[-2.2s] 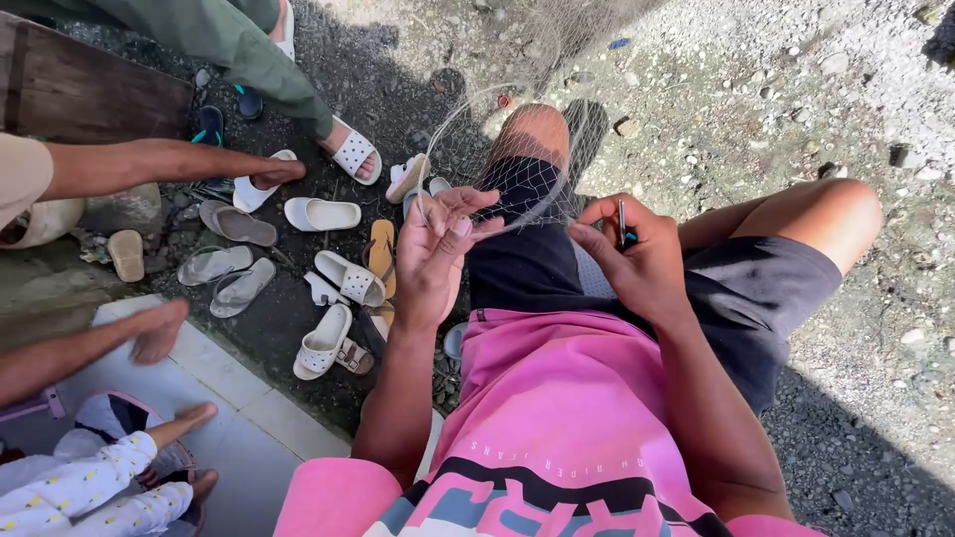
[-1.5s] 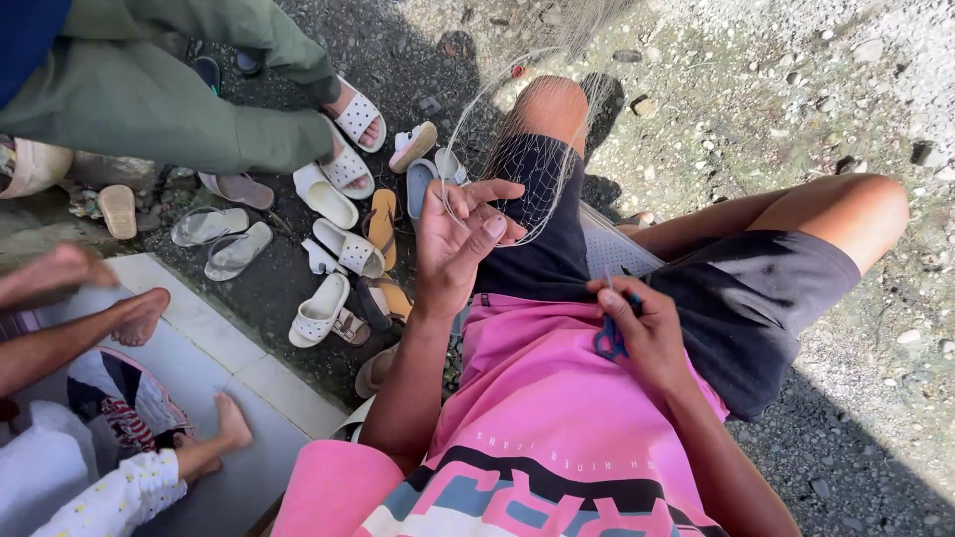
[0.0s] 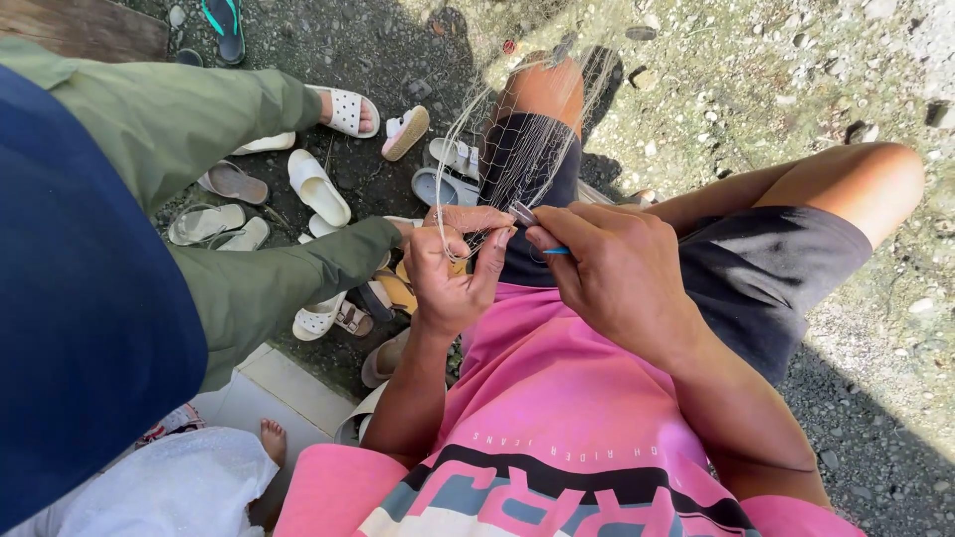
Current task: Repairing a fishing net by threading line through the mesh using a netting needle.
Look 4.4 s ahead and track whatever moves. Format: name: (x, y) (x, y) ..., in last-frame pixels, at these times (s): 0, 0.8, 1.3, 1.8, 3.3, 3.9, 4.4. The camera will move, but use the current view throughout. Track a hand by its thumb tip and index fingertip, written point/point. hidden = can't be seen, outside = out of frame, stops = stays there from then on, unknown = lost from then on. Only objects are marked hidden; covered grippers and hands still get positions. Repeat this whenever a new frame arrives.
translucent fishing net: (515, 149) (493, 153) (500, 160) (493, 160) (509, 169) (496, 167) (497, 162)
blue-handled scissors: (546, 239) (565, 244) (541, 251) (579, 237) (597, 250) (542, 271) (534, 256)
left hand: (507, 232)/(471, 256) (487, 234)/(437, 230) (484, 240)/(445, 233) (452, 222)/(424, 223) (447, 212)/(438, 221) (435, 230)/(419, 240) (440, 228)/(424, 241)
right hand: (538, 227)/(543, 239) (532, 238)/(526, 236) (540, 234)/(531, 227) (545, 230)/(535, 222) (546, 250)/(546, 247) (510, 266)/(509, 254) (514, 254)/(514, 252)

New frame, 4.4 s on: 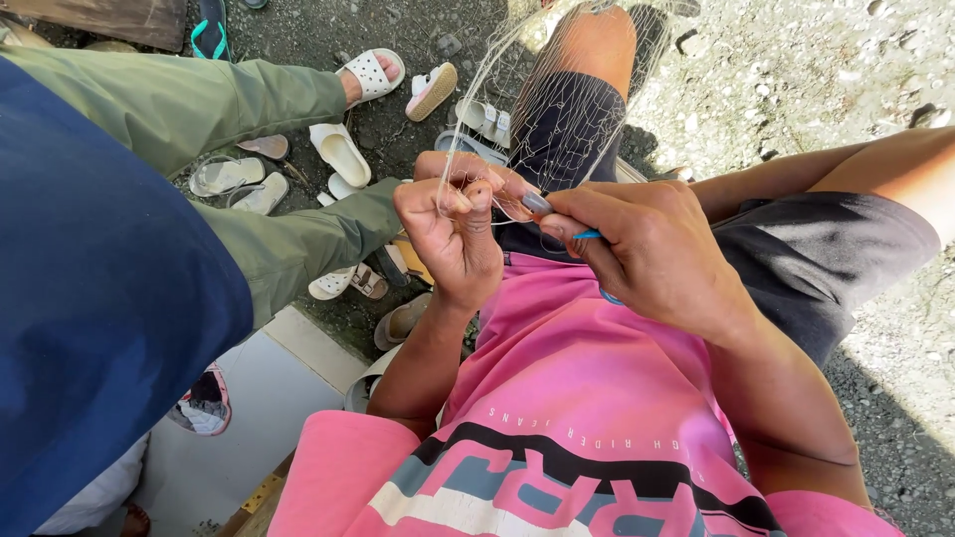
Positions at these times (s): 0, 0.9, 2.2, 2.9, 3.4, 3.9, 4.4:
translucent fishing net: (545, 119) (530, 106) (577, 138) (595, 134) (573, 128) (584, 133) (589, 125)
blue-handled scissors: (575, 228) (588, 214) (603, 247) (617, 241) (607, 237) (658, 255) (640, 242)
left hand: (477, 191)/(457, 204) (475, 158)/(457, 162) (543, 179)/(489, 168) (539, 181)/(545, 177) (525, 178)/(521, 166) (537, 218)/(540, 203) (534, 216)/(533, 205)
right hand: (554, 225)/(552, 222) (561, 212)/(553, 192) (580, 238)/(572, 223) (596, 232)/(588, 218) (594, 233)/(584, 210) (597, 234)/(594, 205) (571, 208)/(564, 193)

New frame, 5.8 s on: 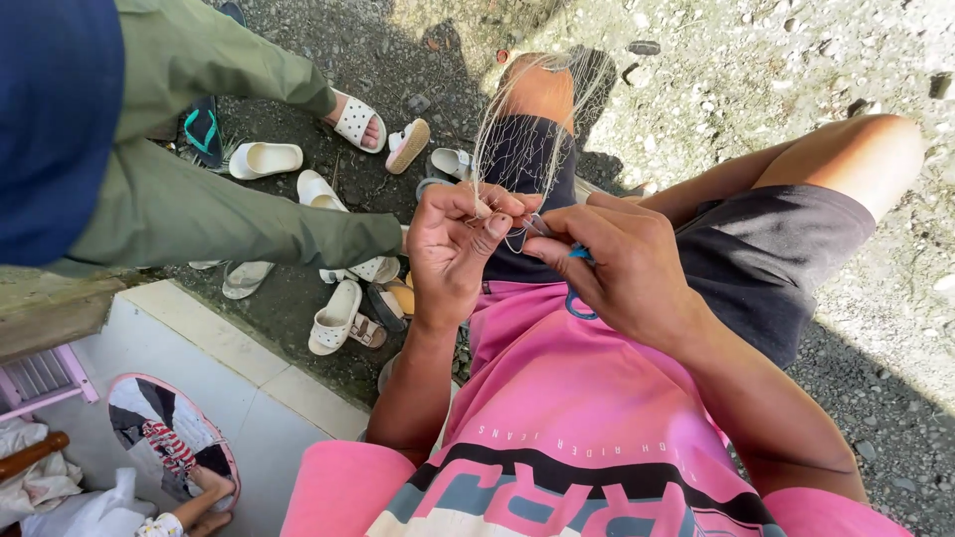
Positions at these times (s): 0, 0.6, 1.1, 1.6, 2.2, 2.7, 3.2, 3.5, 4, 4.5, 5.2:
translucent fishing net: (522, 146) (528, 135) (513, 122) (525, 120) (529, 118) (460, 91) (503, 48) (539, 18) (505, 40) (566, 60) (567, 60)
blue-handled scissors: (573, 255) (569, 246) (837, 229) (866, 210) stops
blue netting needle: hidden hidden hidden hidden outside (892, 147) (708, 110) (558, 134) (519, 99) (549, 106) (555, 139)
left hand: (506, 217)/(483, 209) (511, 212)/(488, 204) (501, 190)/(471, 192) (520, 196)/(488, 193) (557, 201)/(488, 192) (486, 163)/(433, 165) (479, 143)/(480, 142) (507, 87)/(547, 90) (485, 74)/(520, 57) (547, 117)/(581, 80) (545, 164)/(548, 121)
right hand: (532, 242)/(543, 236) (542, 225)/(539, 224) (912, 156)/(930, 146) outside outside/(939, 40) outside/(924, 112) (703, 128)/(656, 92) (604, 171)/(573, 165) (583, 232)/(575, 220) (607, 173)/(603, 166) (590, 118)/(593, 109)

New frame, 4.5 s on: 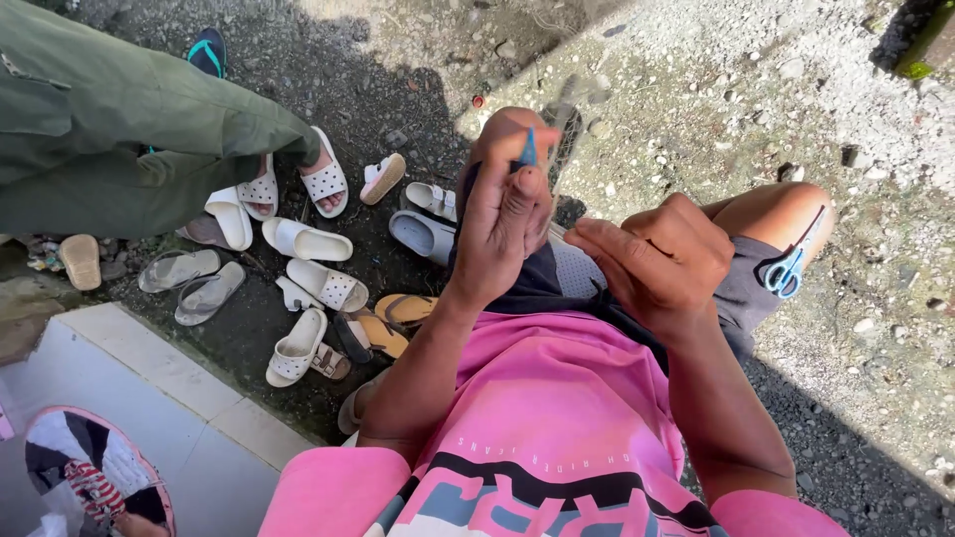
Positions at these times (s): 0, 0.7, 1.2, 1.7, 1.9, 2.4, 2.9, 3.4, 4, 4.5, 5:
translucent fishing net: (545, 127) (544, 125) (540, 127) (537, 126) (537, 131) (539, 155) (527, 159) (520, 157) (498, 169) (472, 175) (513, 191)
blue netting needle: (528, 164) (532, 191) (527, 185) (511, 175) (517, 177) (617, 144) (890, 161) (904, 180) (576, 223) (517, 256) (547, 280)
left hand: (526, 174)/(556, 144) (522, 212)/(526, 176) (518, 198)/(517, 169) (511, 197)/(508, 169) (517, 199)/(511, 163) (544, 210)/(528, 174) (510, 209)/(494, 179) (500, 212)/(479, 180) (476, 212)/(450, 192) (441, 218)/(412, 207) (502, 237)/(477, 216)
right hand: (579, 226)/(575, 220) (566, 182)/(568, 175) (572, 186)/(567, 175) (549, 181)/(559, 175) (522, 230)/(524, 224) (657, 127)/(622, 117) (932, 160)/(848, 155) (859, 139)/(847, 134) (533, 215)/(530, 212) (495, 241)/(491, 239) (524, 263)/(523, 259)

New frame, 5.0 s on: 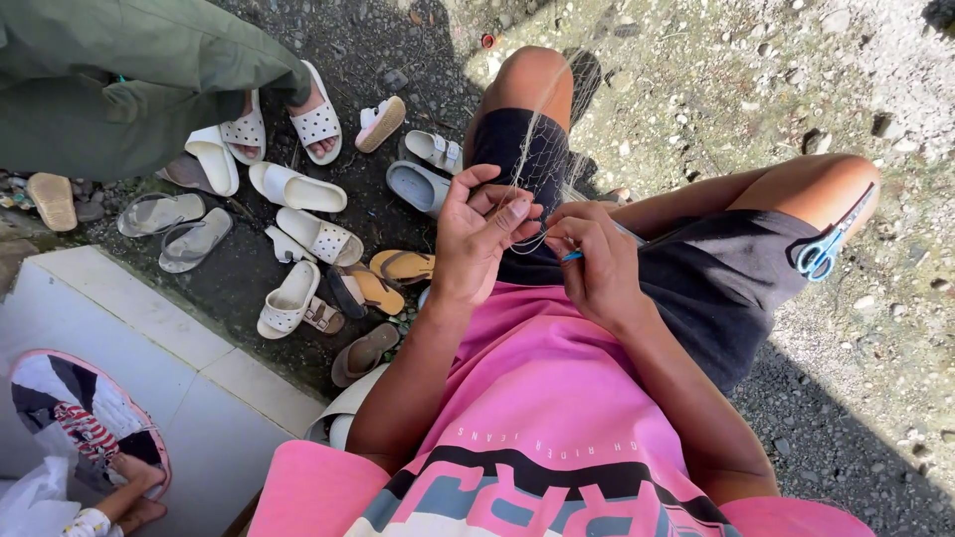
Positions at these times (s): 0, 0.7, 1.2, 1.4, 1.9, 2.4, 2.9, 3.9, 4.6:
translucent fishing net: (540, 149) (534, 148) (516, 147) (515, 144) (513, 145) (509, 148) (508, 167) (516, 165) (519, 158)
blue netting needle: (575, 255) (599, 253) (588, 251) (583, 248) (582, 244) (576, 247) (569, 252) (533, 316) (557, 300)
left hand: (523, 202)/(495, 175) (507, 214)/(500, 204) (507, 214)/(472, 205) (516, 224)/(477, 210) (524, 231)/(480, 214) (516, 215)/(479, 213) (515, 254)/(480, 256) (515, 256)/(474, 254) (521, 243)/(480, 257)
right hand: (549, 234)/(549, 229) (574, 228)/(576, 225) (557, 225)/(565, 222) (554, 222)/(559, 219) (547, 217)/(552, 209) (538, 217)/(542, 211) (557, 254)/(556, 236) (511, 346)/(525, 325) (554, 281)/(574, 235)

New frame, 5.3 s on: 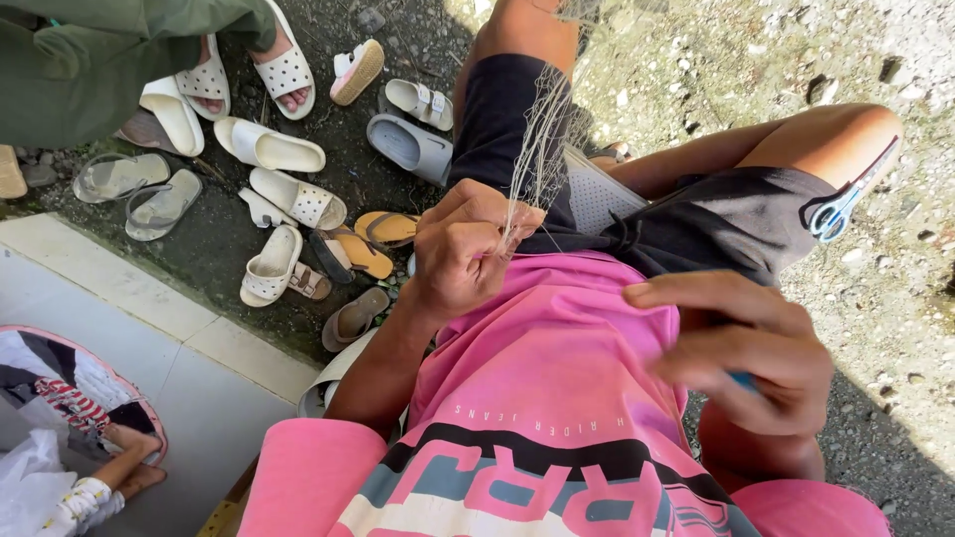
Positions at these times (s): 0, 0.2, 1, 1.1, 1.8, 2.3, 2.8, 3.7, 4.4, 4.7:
translucent fishing net: (540, 142) (547, 146) (519, 124) (522, 125) (519, 126) (516, 132) (531, 138) (528, 135) (536, 129) (540, 124)
blue netting needle: (742, 382) (645, 261) (654, 324) (594, 400) (573, 236) (555, 242) (632, 250) (811, 266) (580, 211) (576, 208)
left hand: (525, 218)/(496, 246) (537, 235)/(508, 257) (524, 234)/(483, 246) (547, 253)/(490, 245) (440, 239)/(488, 229) (417, 238)/(494, 240) (431, 269)/(510, 258) (547, 243)/(490, 248) (531, 218)/(531, 239) (523, 207)/(555, 211)
right hand: (691, 364)/(660, 368) (614, 274)/(606, 254) (638, 287)/(606, 289) (571, 333)/(546, 318) (547, 232)/(564, 223) (549, 248)/(577, 232) (538, 278)/(531, 237) (758, 280)/(725, 256) (581, 211)/(593, 200) (581, 201)/(597, 205)

